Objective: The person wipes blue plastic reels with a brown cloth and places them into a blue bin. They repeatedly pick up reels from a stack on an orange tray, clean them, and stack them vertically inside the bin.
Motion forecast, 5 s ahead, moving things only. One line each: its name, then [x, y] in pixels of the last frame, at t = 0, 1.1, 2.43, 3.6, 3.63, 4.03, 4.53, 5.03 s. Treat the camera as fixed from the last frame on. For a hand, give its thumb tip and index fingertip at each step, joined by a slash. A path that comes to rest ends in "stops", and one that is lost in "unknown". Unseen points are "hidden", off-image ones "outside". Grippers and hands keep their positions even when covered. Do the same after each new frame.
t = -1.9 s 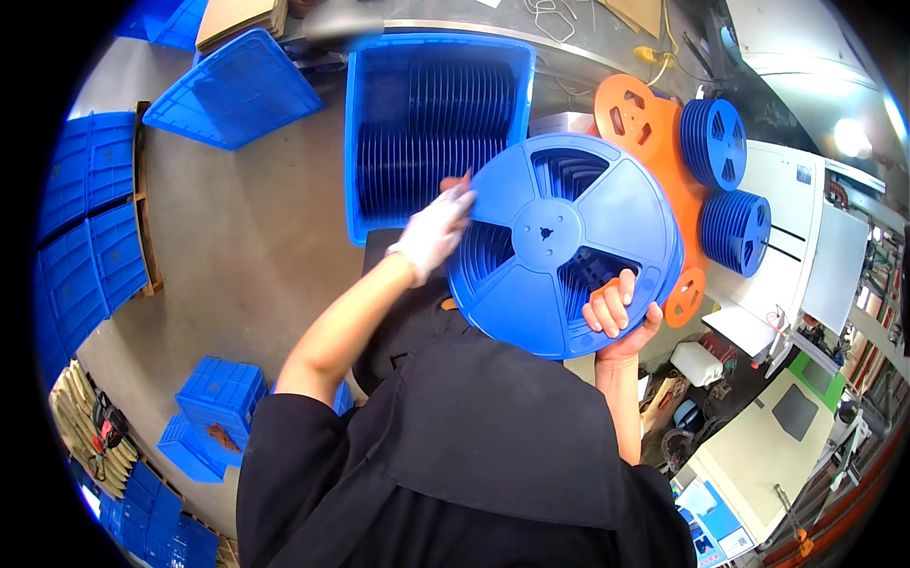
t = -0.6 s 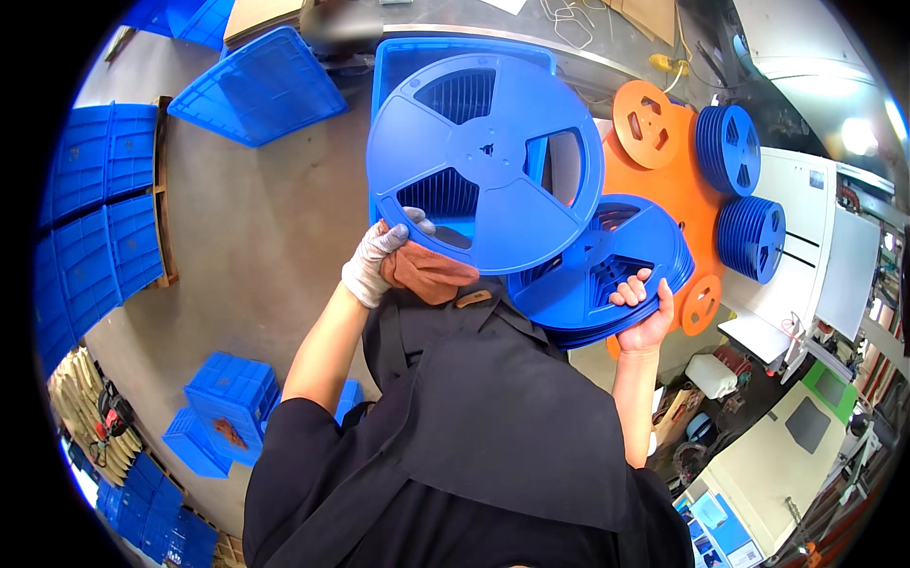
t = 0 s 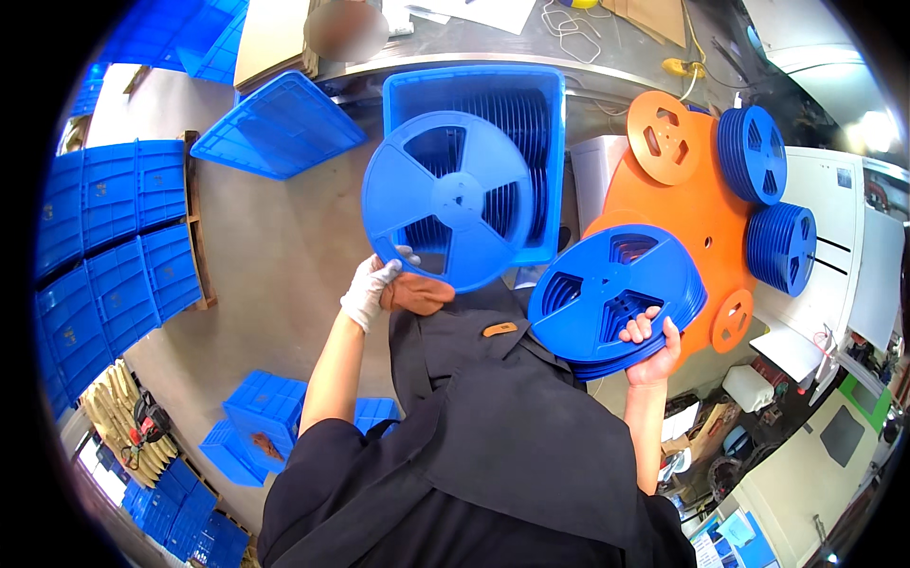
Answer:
brown cloth: [419, 294] [439, 217] [441, 271] [429, 284] [426, 278] [422, 217] [433, 229] [435, 218]
blue plastic reel: [452, 200] [435, 157] hidden hidden hidden hidden hidden hidden
blue plastic reel: [609, 284] [618, 268] [560, 255] [455, 182] [442, 180] [412, 153] [428, 159] hidden
blue plastic reel: hidden hidden hidden [614, 280] [614, 280] [618, 276] [626, 269] [619, 249]
stack of blue reels: [617, 298] [629, 282] [573, 278] [622, 295] [622, 294] [627, 289] [635, 283] [632, 263]
left hand: [400, 261]/[406, 251] [431, 181]/[435, 192] [467, 315]/[492, 289] [406, 244]/[414, 233] [405, 237]/[412, 228] [409, 184]/[404, 183] [432, 200]/[423, 192] [446, 231]/[439, 207]
right hand: [668, 319]/[652, 312] [667, 311]/[652, 306] [672, 314]/[647, 313] [665, 313]/[651, 306] [665, 313]/[651, 306] [664, 315]/[651, 307] [668, 311]/[655, 305] [694, 311]/[678, 307]

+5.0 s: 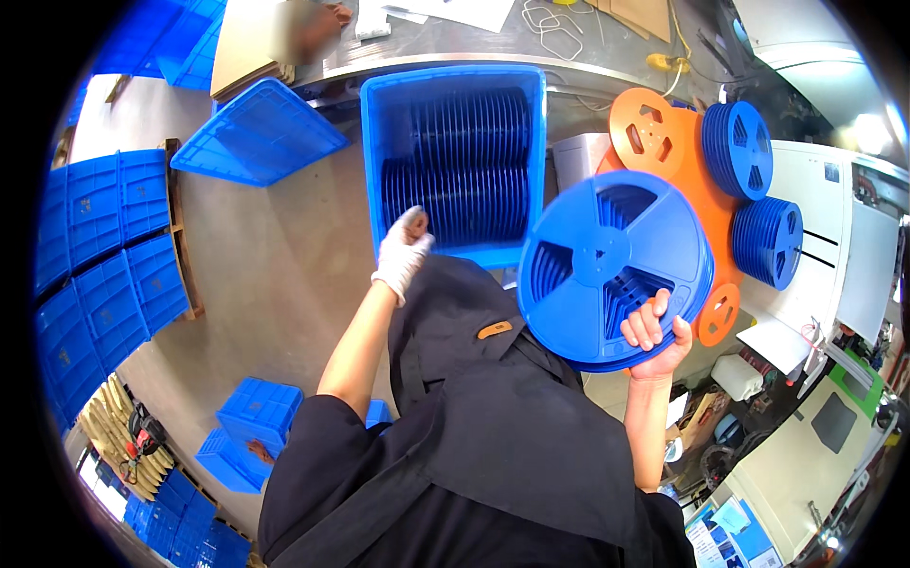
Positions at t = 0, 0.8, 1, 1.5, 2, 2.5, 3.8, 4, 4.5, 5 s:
brown cloth: [417, 224] [490, 278] [488, 283] [422, 301] [388, 244] [407, 196] [460, 276] [456, 332] [500, 378] [481, 358]
blue plastic reel: [603, 256] [579, 277] [574, 280] [508, 234] [396, 196] [399, 162] hidden hidden hidden hidden
blue plastic reel: hidden hidden hidden [617, 305] [592, 282] [599, 280] [552, 302] [585, 290] [590, 276] [577, 247]
blue plastic reel: hidden hidden hidden hidden hidden hidden hidden hidden [683, 340] [656, 351]
stack of blue reels: [616, 270] [587, 294] [583, 298] [621, 313] [599, 292] [606, 292] [570, 316] [590, 315] [698, 345] [662, 360]
left hand: [428, 237]/[420, 213] [474, 335]/[499, 319] [473, 338]/[493, 321] [403, 282]/[417, 263] [373, 235]/[376, 229] [391, 191]/[389, 192] [458, 272]/[471, 252] [455, 313]/[476, 293] [508, 355]/[519, 338] [482, 318]/[490, 300]
right hand: [679, 317]/[662, 312] [694, 358]/[670, 354] [704, 334]/[676, 328] [659, 311]/[636, 293] [646, 303]/[633, 291] [643, 314]/[632, 303] [678, 372]/[647, 368] [702, 367]/[677, 363] [727, 352]/[702, 318] [673, 360]/[660, 354]

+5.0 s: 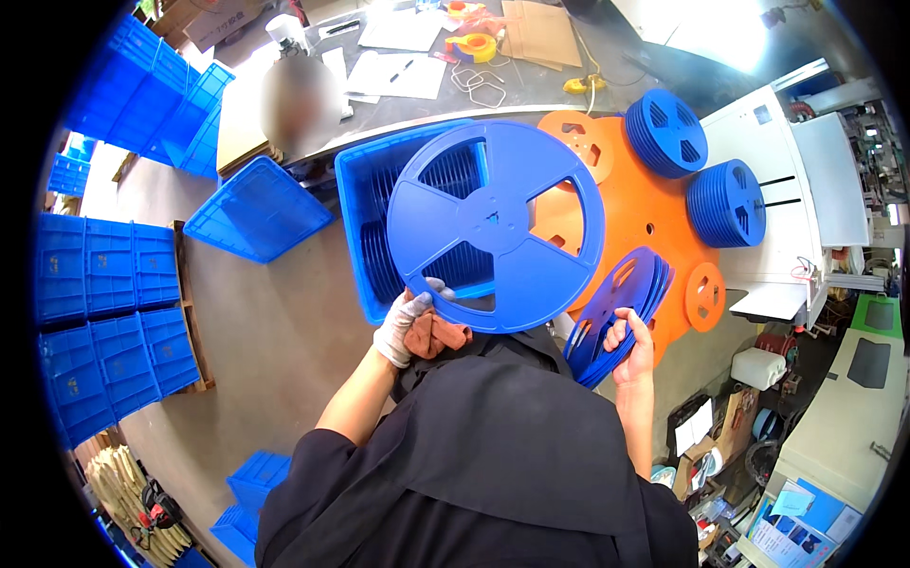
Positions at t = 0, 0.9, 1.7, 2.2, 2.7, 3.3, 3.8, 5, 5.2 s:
brown cloth: [435, 335] [372, 266] [429, 244] [507, 220] [437, 275] [377, 307] [358, 299] [385, 248] [410, 228]
blue plastic reel: [495, 222] [352, 212] hidden hidden hidden hidden hidden hidden hidden
blue plastic reel: [611, 308] [524, 316] [568, 273] [530, 275] [539, 259] [432, 206] [371, 220] hidden hidden
blue plastic reel: hidden hidden hidden hidden hidden [554, 278] [539, 274] [555, 271] [547, 256]
stack of blue reels: [621, 315] [537, 320] [573, 284] [535, 283] [543, 276] [567, 282] [549, 276] [563, 276] [554, 261]
left hand: [427, 295]/[434, 283] [361, 244]/[358, 245] [423, 230]/[433, 216] [510, 272]/[525, 247] [448, 315]/[474, 296] [366, 270]/[385, 261] [350, 263]/[353, 259] [373, 230]/[376, 223] [401, 211]/[410, 199]
right hand: [632, 311]/[617, 311] [556, 328]/[546, 330] [657, 349]/[624, 328] [636, 348]/[589, 343] [662, 298]/[617, 287] [606, 268]/[582, 271] [585, 270]/[564, 275] [629, 328]/[599, 310] [632, 326]/[598, 307]

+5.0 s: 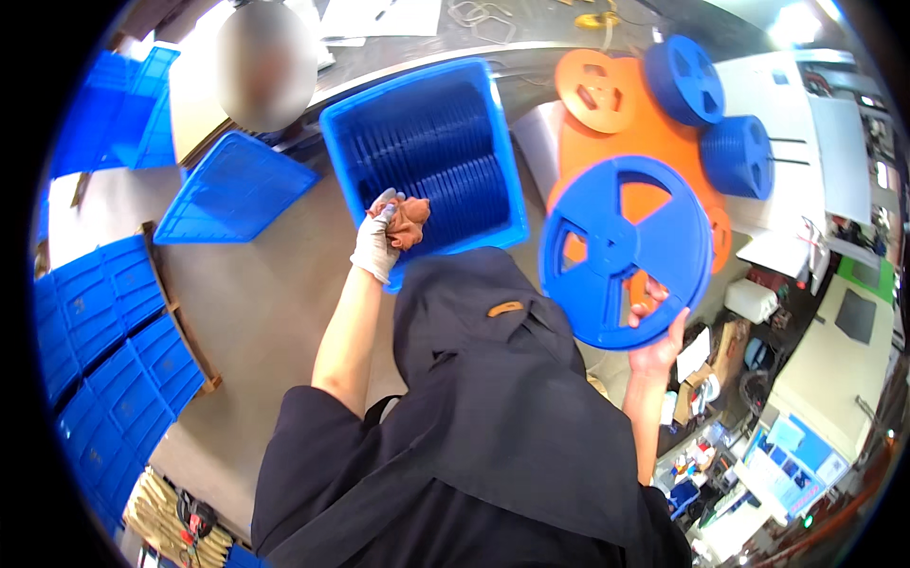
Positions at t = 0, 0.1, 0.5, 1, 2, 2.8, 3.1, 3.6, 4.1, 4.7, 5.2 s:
brown cloth: [407, 222] [452, 206] [595, 211] [470, 234] [422, 321] [374, 248] [379, 235] [387, 245] [522, 173] [477, 223] [414, 259]
blue plastic reel: [616, 247] [611, 234] [565, 236] [566, 254] [493, 189] [346, 188] [348, 180] [362, 188] hidden hidden hidden
stack of blue reels: [624, 253] [619, 241] [568, 245] [572, 261] [631, 231] [606, 246] [612, 253] [609, 237] [548, 207] [563, 238] [550, 219]
left hand: [390, 203]/[391, 193] [440, 188]/[445, 169] [592, 269]/[618, 234] [476, 212]/[479, 218] [411, 276]/[426, 257] [349, 221]/[351, 222] [359, 213]/[357, 214] [364, 220]/[358, 213] [571, 248]/[575, 199] [458, 214]/[460, 188] [465, 299]/[487, 257]
right hand: [689, 309]/[661, 290] [695, 311]/[664, 291] [677, 309]/[643, 312] [676, 299]/[642, 302] [705, 255]/[666, 236] [684, 269]/[647, 254] [685, 275]/[650, 260] [687, 270]/[649, 252] [673, 270]/[632, 265] [673, 294]/[641, 299] [683, 243]/[643, 240]

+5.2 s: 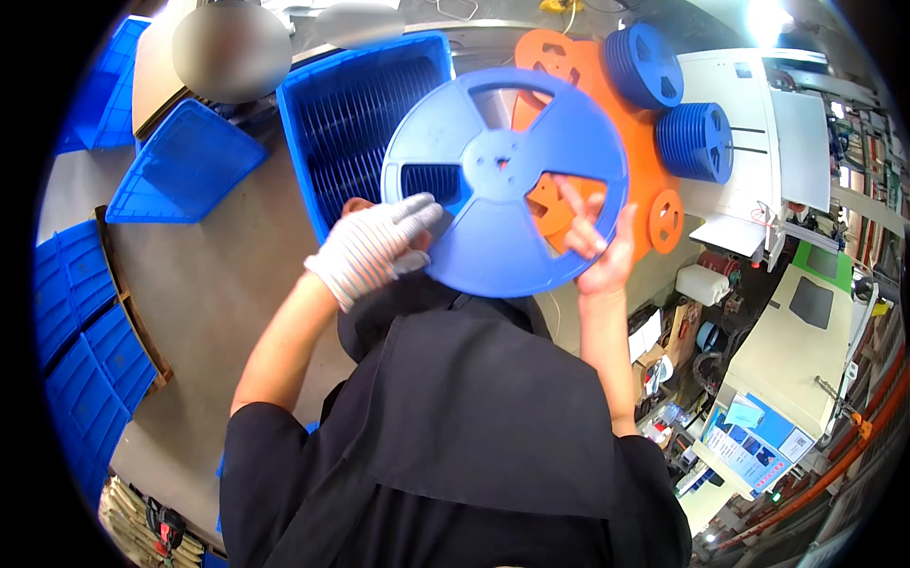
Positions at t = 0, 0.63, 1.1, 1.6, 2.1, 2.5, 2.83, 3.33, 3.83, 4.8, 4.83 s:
brown cloth: [363, 213] [344, 270] [340, 272] [354, 252] [333, 224] [342, 221] [335, 223] [357, 234] [374, 251] [431, 274] [434, 273]
stack of blue reels: [503, 173] [385, 118] [300, 178] [289, 211] [276, 185] [301, 171] [304, 174] hidden hidden hidden hidden
left hand: [414, 256]/[438, 211] [319, 212]/[336, 207] [315, 246]/[321, 242] [336, 262]/[335, 250] [318, 230]/[321, 218] [330, 220]/[329, 216] [326, 222]/[323, 220] [343, 232]/[316, 218] [358, 250]/[332, 241] [441, 283]/[429, 266] [443, 282]/[430, 266]
right hand: [640, 203]/[598, 196] [612, 130]/[571, 118] [441, 149]/[434, 157] [325, 157]/[306, 141] [344, 151]/[334, 139] [341, 160]/[329, 153] [341, 204]/[329, 196] [377, 205]/[356, 184] [330, 214]/[315, 187] [614, 85]/[638, 74] [618, 78]/[642, 68]

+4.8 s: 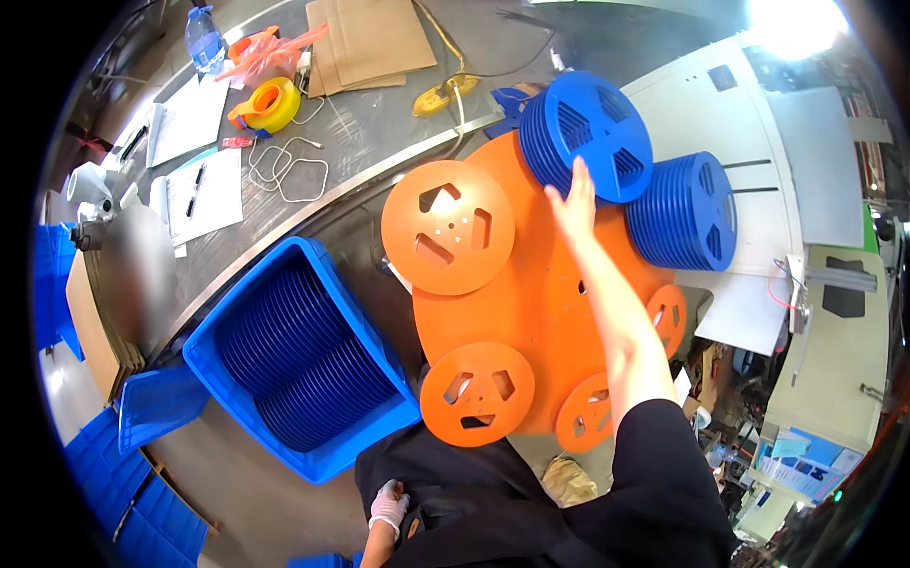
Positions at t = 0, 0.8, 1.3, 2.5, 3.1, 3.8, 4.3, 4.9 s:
brown cloth: [398, 490] [397, 484] [302, 478] [307, 533] outside [300, 529] [277, 482] [286, 463]
small stack of blue reels: [594, 136] [587, 159] [466, 365] [366, 476] [427, 459] [432, 473] [461, 481] [437, 476]
blue plastic reel: [601, 135] [594, 155] [443, 398] [318, 537] [249, 542] [242, 504] [219, 458] hidden
left hand: [408, 499]/[394, 481] [407, 492]/[395, 477] [306, 483]/[289, 463] [338, 554]/[331, 544] [285, 565]/[283, 552] [276, 513]/[272, 506] [248, 463]/[252, 463] [284, 457]/[263, 444]
right hand: [548, 190]/[579, 158] [562, 206]/[581, 190] [589, 418]/[566, 412] [464, 545]/[411, 537] [460, 513]/[435, 509] [480, 518]/[451, 516] [513, 515]/[483, 517] [485, 530]/[461, 525]

